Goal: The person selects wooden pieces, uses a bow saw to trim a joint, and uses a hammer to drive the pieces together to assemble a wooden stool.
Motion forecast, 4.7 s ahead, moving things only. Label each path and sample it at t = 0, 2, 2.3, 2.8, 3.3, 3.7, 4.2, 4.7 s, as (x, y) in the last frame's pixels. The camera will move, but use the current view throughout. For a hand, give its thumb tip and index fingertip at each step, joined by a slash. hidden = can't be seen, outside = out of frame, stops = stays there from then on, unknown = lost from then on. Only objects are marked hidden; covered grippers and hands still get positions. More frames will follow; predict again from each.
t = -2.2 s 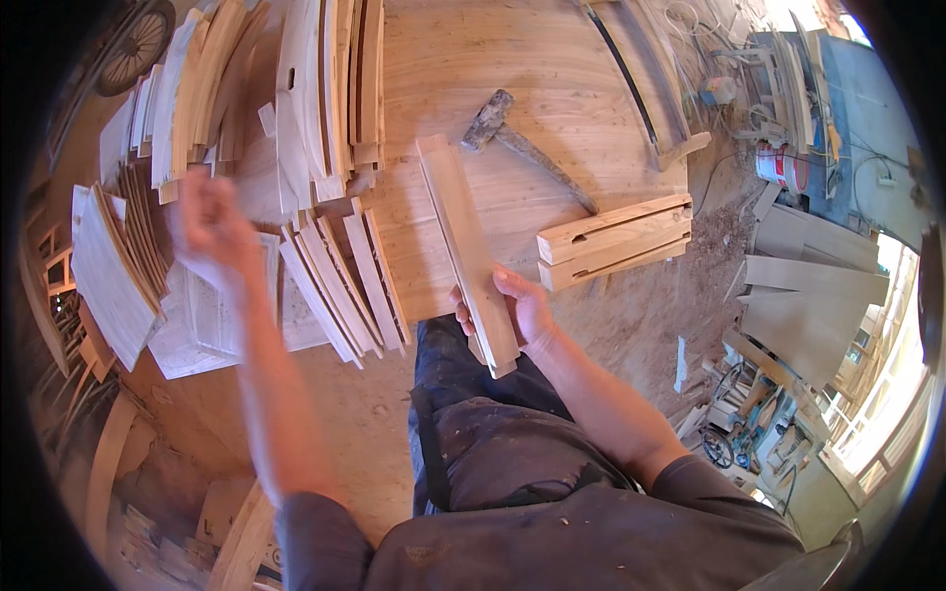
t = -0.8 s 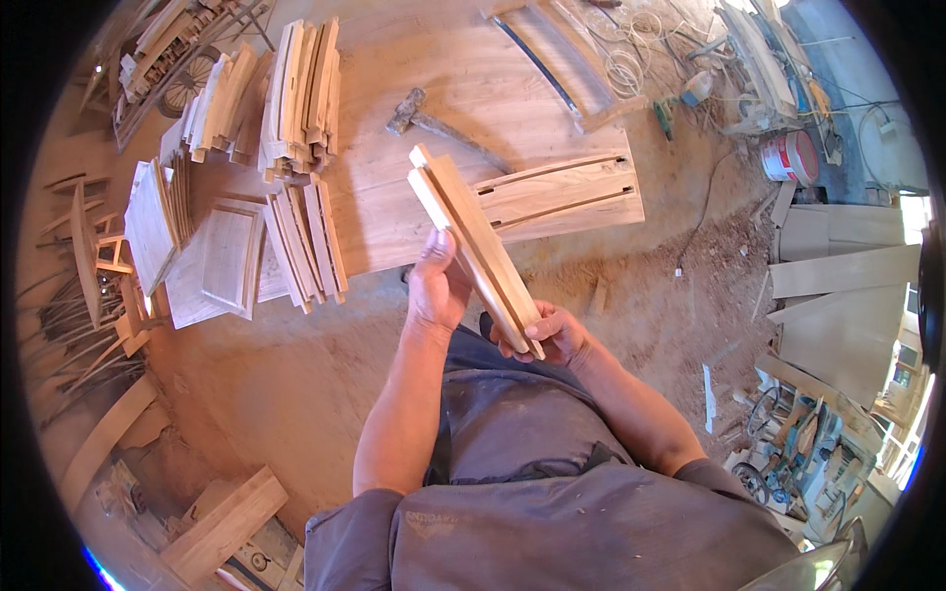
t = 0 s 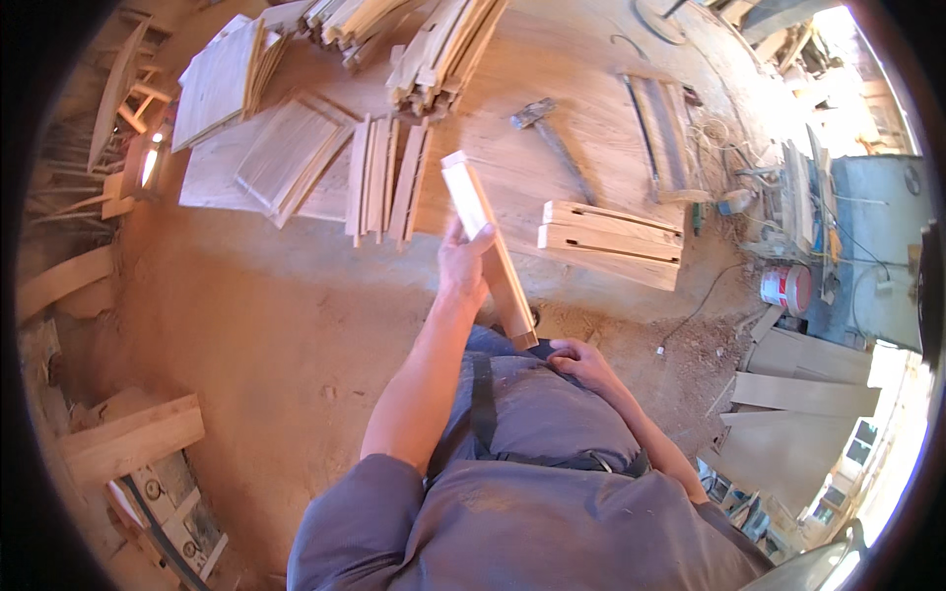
grooved wooden rail with tenons: (489, 250) (699, 213) (717, 183) (706, 148) (714, 132) (699, 94) (668, 98) (665, 97)
wooden bow saw: (670, 133) (678, 128) (722, 83) (719, 13) (675, 13) (667, 9) outside outside
left hand: (492, 229)/(477, 208) (681, 211)/(648, 207) (696, 184)/(671, 191) (681, 163)/(673, 163) (709, 157)/(702, 161) (687, 110)/(683, 111) (654, 105)/(650, 106) outside
right hand: (555, 358)/(553, 342) (686, 187)/(678, 191) (735, 104)/(732, 103) outside (682, 9)/(683, 9) outside outside outside

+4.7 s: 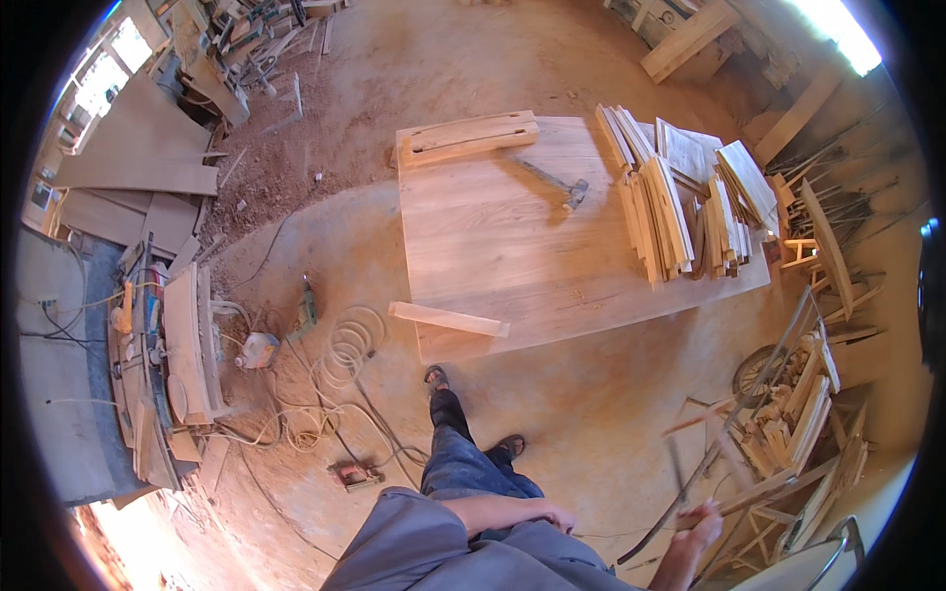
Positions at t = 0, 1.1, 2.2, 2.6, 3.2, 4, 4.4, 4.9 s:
wooden bow saw: (729, 451) (333, 202) (364, 258) (364, 256) (364, 262) (345, 275) stops
left hand: (556, 547)/(563, 544) (418, 358)/(435, 361) (409, 315)/(414, 316) (408, 315)/(414, 317) (382, 291)/(391, 271) (394, 300)/(412, 288) (400, 295)/(420, 285) (403, 291)/(420, 284)
right hand: (708, 500)/(705, 502) (378, 273)/(399, 285) (396, 284)/(417, 290) (396, 278)/(415, 284) (394, 288)/(410, 286) (379, 298)/(389, 299) (382, 295)/(389, 298) (386, 293)/(393, 294)

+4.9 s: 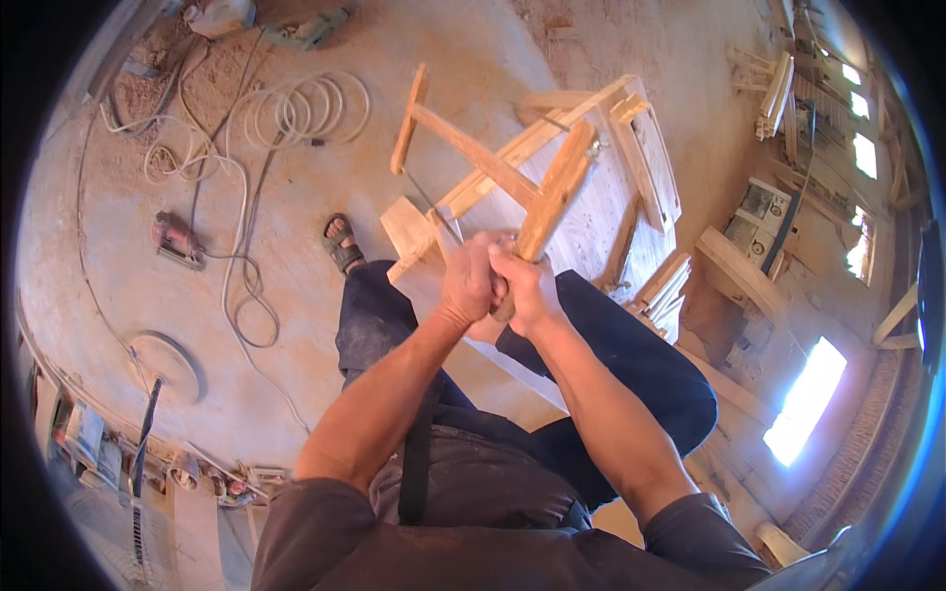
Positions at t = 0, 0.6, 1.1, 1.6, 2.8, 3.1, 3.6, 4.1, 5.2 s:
grooved wooden rail with tenons: (448, 244) (448, 244) (448, 244) (448, 244) (392, 262) (408, 270) (413, 274) stops
wooden bow saw: (476, 155) (500, 175) (474, 158) (422, 143) (623, 186) (559, 198) (471, 175) (450, 190) (410, 190)
left hand: (493, 250)/(505, 251) (523, 283)/(547, 273) (507, 255)/(544, 251) (452, 227)/(452, 212) (418, 297)/(416, 291) (439, 296)/(445, 282) (412, 252)/(408, 238) (395, 228)/(404, 234) (398, 246)/(393, 245)
right hand: (492, 252)/(498, 265) (527, 286)/(540, 312) (522, 256)/(520, 273) (454, 218)/(470, 234) (621, 379)/(622, 388) (569, 376)/(581, 384) (510, 359)/(535, 368) (495, 348)/(519, 356) (451, 321)/(476, 332)

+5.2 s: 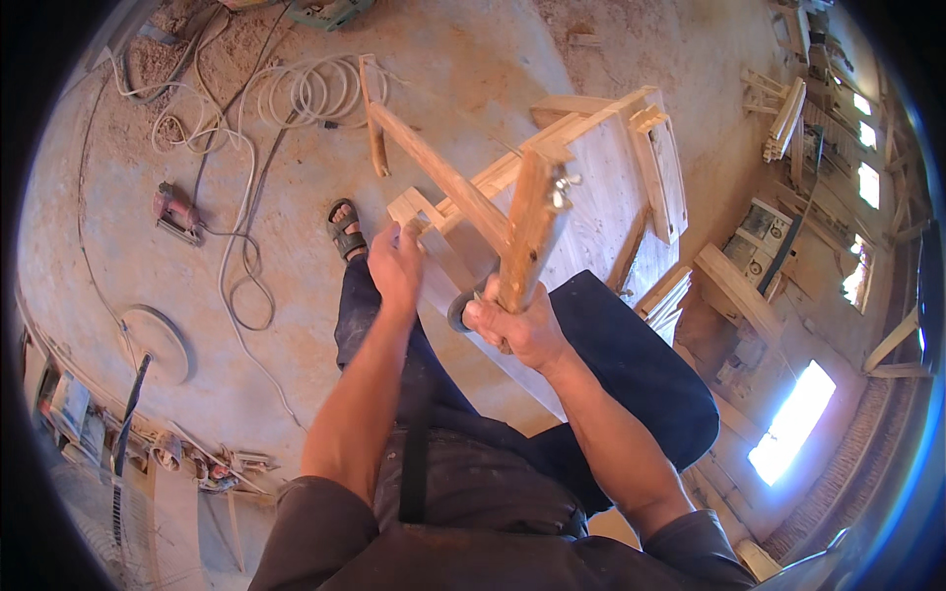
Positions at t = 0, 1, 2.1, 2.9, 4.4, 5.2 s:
grooved wooden rail with tenons: (461, 254) (461, 254) (461, 254) (461, 254) (431, 263) (239, 234)
wooden bow saw: (440, 174) (426, 160) (493, 196) (414, 152) (735, 50) (850, 268)
left hand: (413, 234)/(406, 233) (472, 285)/(490, 284) (548, 356)/(548, 341) (474, 259)/(478, 265) (443, 256)/(425, 252) (226, 218)/(244, 194)
right hand: (471, 313)/(494, 327) (459, 285)/(483, 301) (531, 345)/(554, 363) (454, 245)/(468, 255) (735, 414)/(721, 405) (734, 390)/(727, 398)

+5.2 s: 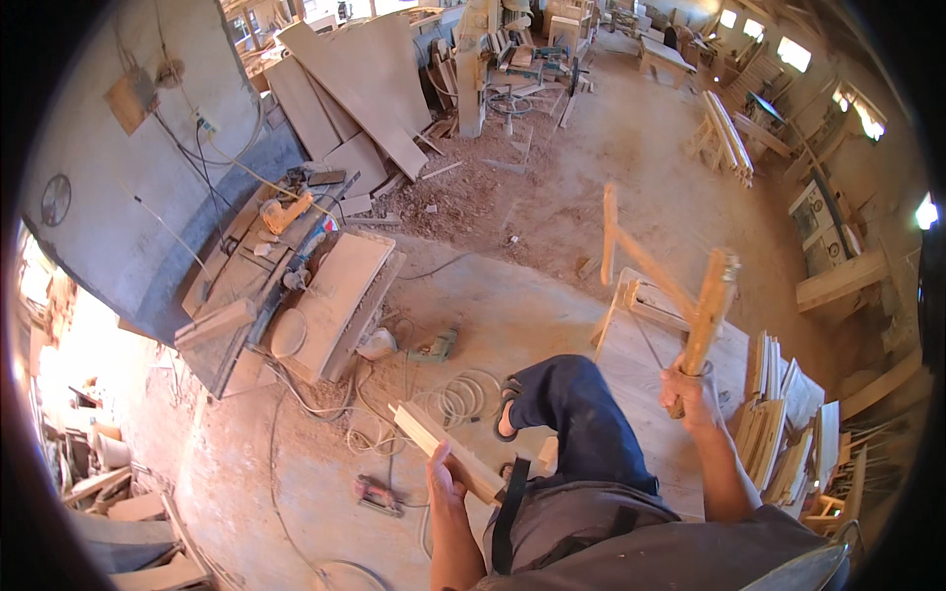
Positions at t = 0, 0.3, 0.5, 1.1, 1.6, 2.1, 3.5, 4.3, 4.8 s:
grooved wooden rail with tenons: (449, 452) (395, 457) (390, 425) (541, 293) (618, 374) (599, 434) (590, 448) stops
wooden bow saw: (655, 272) (591, 286) (578, 258) (769, 365) (605, 550) (565, 539) (568, 527) (594, 529) (567, 531)
left hand: (442, 443)/(447, 437) (402, 450)/(391, 443) (407, 417)/(390, 403) (546, 300)/(553, 286) (615, 370)/(631, 379) (599, 434)/(606, 446) (592, 480)/(590, 472) (591, 481)/(591, 473) (578, 473)/(582, 481)
right hand: (662, 373)/(676, 379) (602, 350)/(614, 358) (588, 322)/(600, 336) (708, 409)/(702, 423) (544, 502)/(530, 494) (526, 489)/(515, 487) (563, 489)/(556, 486) (572, 494)/(566, 491) (552, 485)/(545, 478)

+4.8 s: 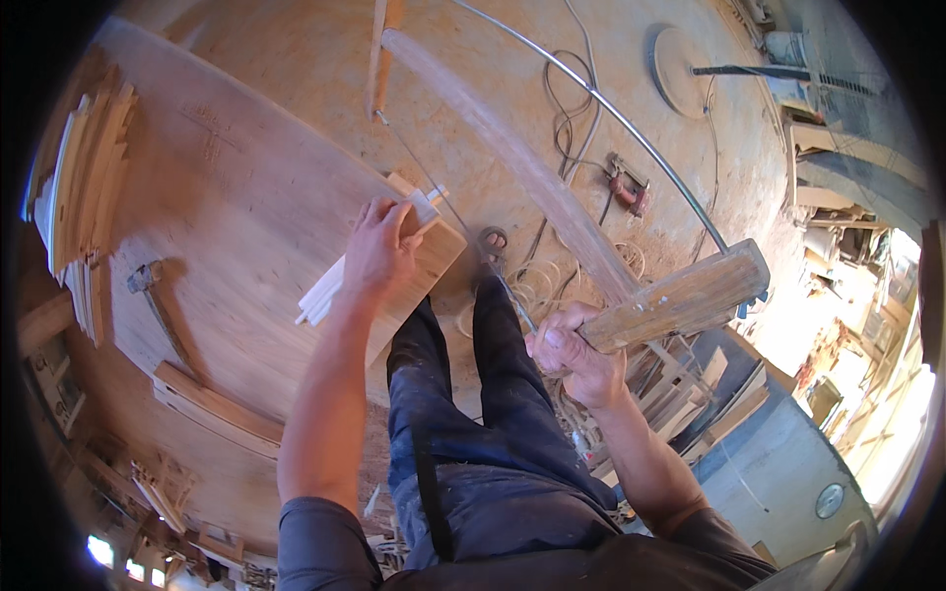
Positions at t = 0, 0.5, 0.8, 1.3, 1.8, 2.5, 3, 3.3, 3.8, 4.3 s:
grooved wooden rail with tenons: (370, 259) (358, 249) (365, 241) (364, 241) (364, 239) (359, 245) (363, 251) (364, 253) (368, 253) (360, 260)
wooden bow saw: (517, 160) (482, 173) (475, 173) (460, 170) (446, 137) (435, 117) (511, 104) (475, 117) (555, 224) (661, 221)
left hand: (415, 229)/(406, 206) (396, 199)/(389, 214) (397, 202)/(388, 218) (397, 202)/(388, 217) (396, 202)/(389, 216) (395, 202)/(388, 213) (407, 213)/(398, 207) (408, 215)/(399, 209) (408, 218)/(398, 212) (376, 248)/(347, 231)
right hand: (553, 331)/(559, 344) (513, 335)/(530, 351) (497, 329)/(518, 344) (480, 324)/(492, 331) (453, 272)/(477, 291) (431, 230)/(453, 253) (496, 201)/(503, 229) (468, 235)/(485, 253) (565, 400)/(579, 412) (646, 364)/(646, 384)

